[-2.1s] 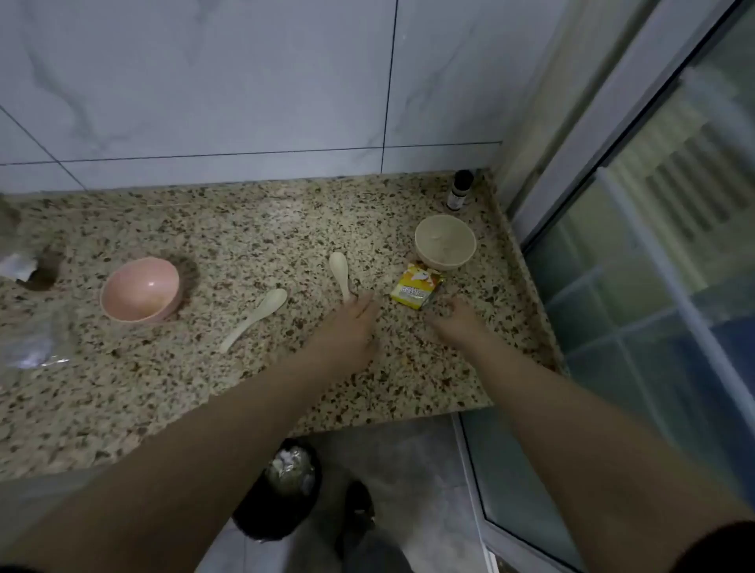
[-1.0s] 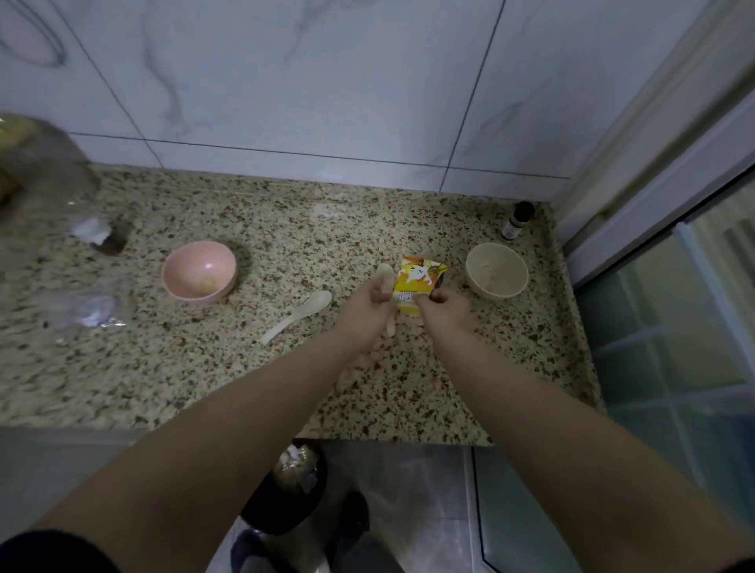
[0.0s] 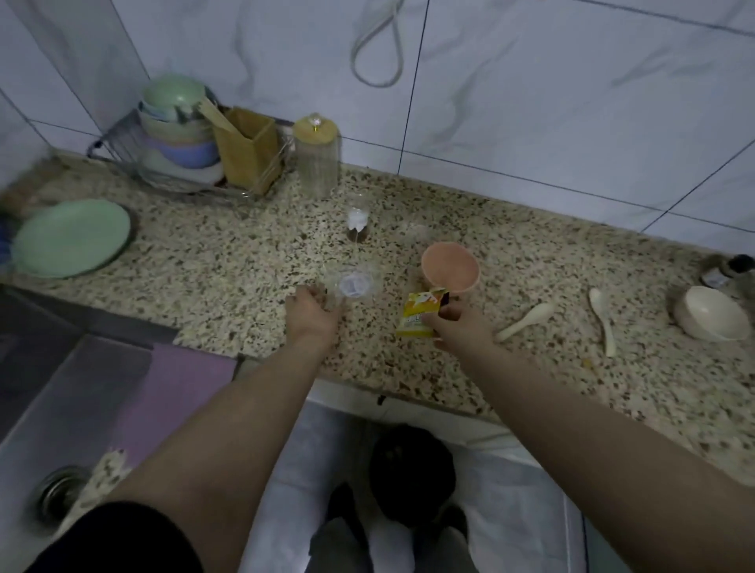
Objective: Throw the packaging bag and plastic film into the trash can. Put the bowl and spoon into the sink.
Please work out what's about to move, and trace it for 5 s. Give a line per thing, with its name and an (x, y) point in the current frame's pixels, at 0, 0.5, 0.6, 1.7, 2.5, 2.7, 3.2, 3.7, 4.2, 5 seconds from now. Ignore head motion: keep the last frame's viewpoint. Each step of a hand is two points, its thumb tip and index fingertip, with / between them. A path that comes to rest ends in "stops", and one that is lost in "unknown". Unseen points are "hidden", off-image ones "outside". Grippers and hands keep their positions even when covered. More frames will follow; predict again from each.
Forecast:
yellow packaging bag: (422, 312) (436, 326) (432, 326) (472, 356) (513, 526) (485, 509) (435, 477) stops
clear plastic film: (353, 284) (363, 280) (366, 276) (413, 318) (443, 483) (432, 482) (406, 465) hidden hidden hidden
black trash can: (412, 474) (412, 474) (412, 474) (412, 474) (412, 474) (412, 474) (412, 474) (410, 474) (431, 484) (442, 483)
left hand: (341, 298)/(316, 297) (352, 282)/(323, 282) (349, 284)/(326, 285) (387, 356)/(391, 351) (428, 522)/(426, 512) (416, 510)/(417, 504) (397, 483)/(397, 481) (381, 482)/(376, 470) (399, 503)/(401, 490) (464, 475)/(463, 492)
right hand: (423, 315)/(429, 317) (439, 334)/(445, 337) (436, 333)/(441, 337) (478, 363)/(499, 358) (520, 542)/(529, 542) (488, 520)/(493, 521) (436, 487)/(436, 485) (440, 507)/(437, 498) (462, 518)/(461, 522) (477, 494)/(477, 491)

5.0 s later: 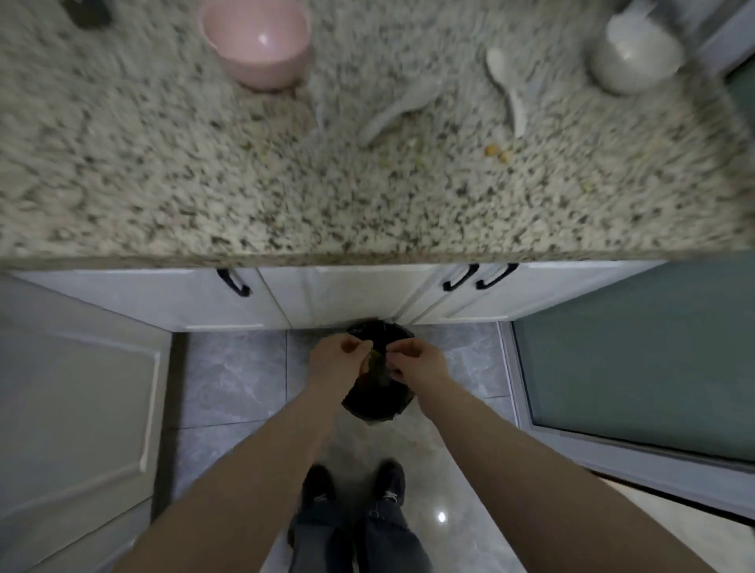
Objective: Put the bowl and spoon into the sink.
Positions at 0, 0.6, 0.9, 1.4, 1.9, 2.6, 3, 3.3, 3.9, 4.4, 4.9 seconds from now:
pink bowl: (257, 38) (257, 38) (257, 38) (257, 38) (257, 38) (257, 38) (257, 30) (259, 46) (226, 37) (47, 138) outside
cream bowl: (636, 52) (636, 52) (636, 52) (636, 52) (636, 52) outside outside outside outside (296, 71) outside
left hand: (369, 343)/(369, 362) (388, 269)/(395, 269) (470, 175)/(471, 194) (540, 66)/(559, 54) (547, 64)/(553, 65) (406, 19)/(421, 39) (267, 7)/(295, 82) (242, 26)/(257, 72) outside/(247, 56) outside/(98, 233) outside
right hand: (391, 359)/(388, 355) (468, 217)/(466, 214) (513, 146)/(516, 164) (563, 93)/(575, 80) (638, 60)/(609, 92) (552, 5)/(541, 17) (437, 8)/(438, 29) (417, 22)/(426, 39) (437, 23)/(436, 43) (343, 118)/(341, 126) outside

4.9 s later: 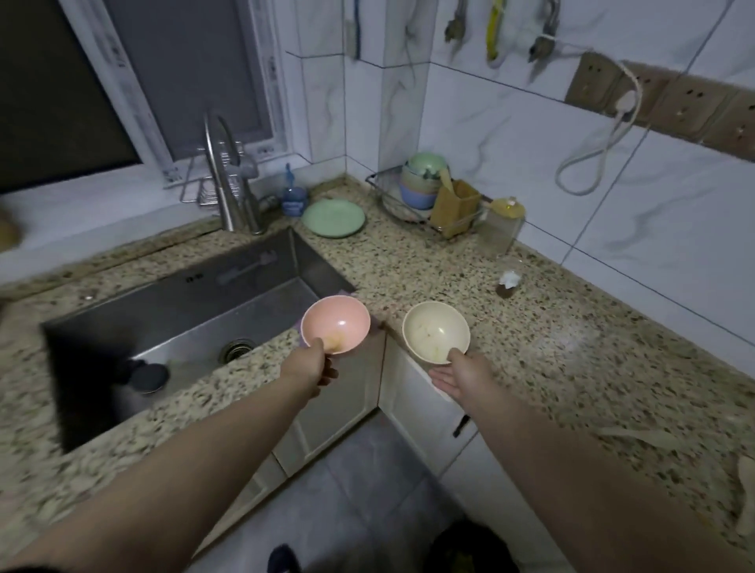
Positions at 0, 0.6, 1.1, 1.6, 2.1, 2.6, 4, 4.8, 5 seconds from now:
pink bowl: (335, 325) (221, 299) (218, 306) (236, 311) (250, 315) (249, 307) stops
cream bowl: (435, 332) (291, 285) (279, 272) (287, 279) (294, 285) stops
left hand: (316, 343)/(330, 365) (199, 313)/(215, 331) (205, 320)/(223, 330) (244, 320)/(246, 320) (258, 325)/(264, 323) (256, 312)/(263, 314) (298, 260)/(299, 257) (414, 285)/(412, 282) (445, 300)/(446, 297)
right hand: (448, 355)/(446, 356) (306, 304)/(311, 309) (293, 289)/(300, 289) (300, 291)/(306, 293) (304, 300)/(314, 299) (299, 307)/(302, 308) (338, 251)/(336, 247) (472, 298)/(467, 298) (500, 321)/(499, 317)

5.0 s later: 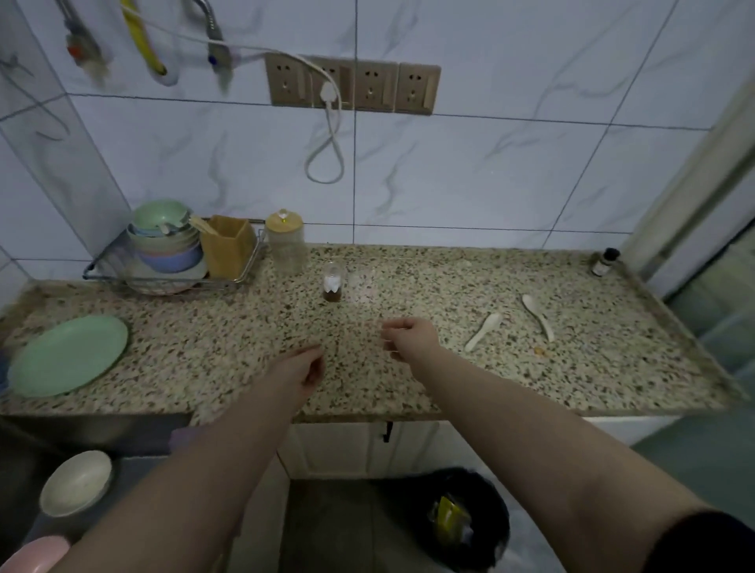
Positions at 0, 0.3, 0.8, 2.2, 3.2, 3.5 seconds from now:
white plastic spoon: (484, 331) (484, 331) (484, 331) (477, 308) (248, 381) (118, 478)
white plastic spoon: (538, 315) (538, 315) (538, 315) (520, 300) (276, 344) (168, 387)
left hand: (324, 351)/(324, 348) (400, 330)/(398, 324) (483, 335)/(485, 336) (478, 322)/(475, 324) (274, 403)/(270, 390) (158, 484)/(154, 470)
right hand: (384, 333)/(383, 332) (458, 332)/(460, 327) (548, 340)/(549, 340) (532, 320)/(530, 324) (298, 361)/(294, 362) (207, 404)/(193, 407)

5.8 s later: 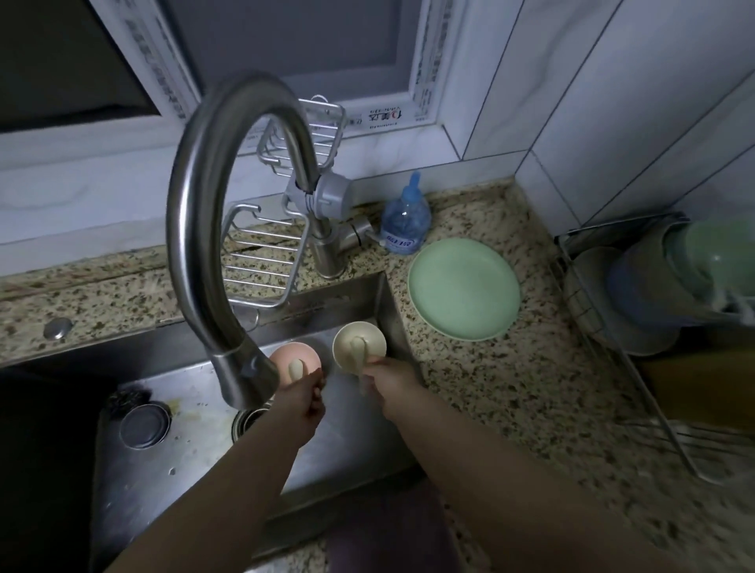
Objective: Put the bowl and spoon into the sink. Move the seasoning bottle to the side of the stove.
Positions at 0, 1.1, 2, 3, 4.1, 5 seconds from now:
green plate: (464, 288) (467, 290) (311, 367) (177, 470) (136, 546) hidden
left hand: (327, 372)/(321, 377) (437, 330)/(439, 328) (242, 395)/(248, 400) (139, 500)/(148, 490) (214, 468)/(221, 466) outside
right hand: (362, 369)/(359, 365) (491, 334)/(492, 330) (371, 366)/(373, 357) (229, 470)/(226, 455) (246, 482)/(252, 472) outside

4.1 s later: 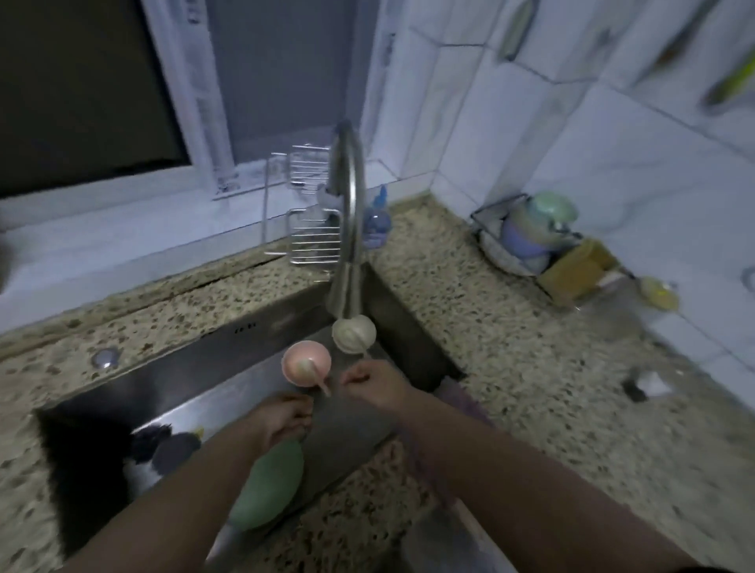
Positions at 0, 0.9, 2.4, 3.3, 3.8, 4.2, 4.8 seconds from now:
left hand: (310, 406)/(313, 405) outside outside outside outside outside outside
right hand: (348, 393)/(346, 390) outside outside outside outside outside outside

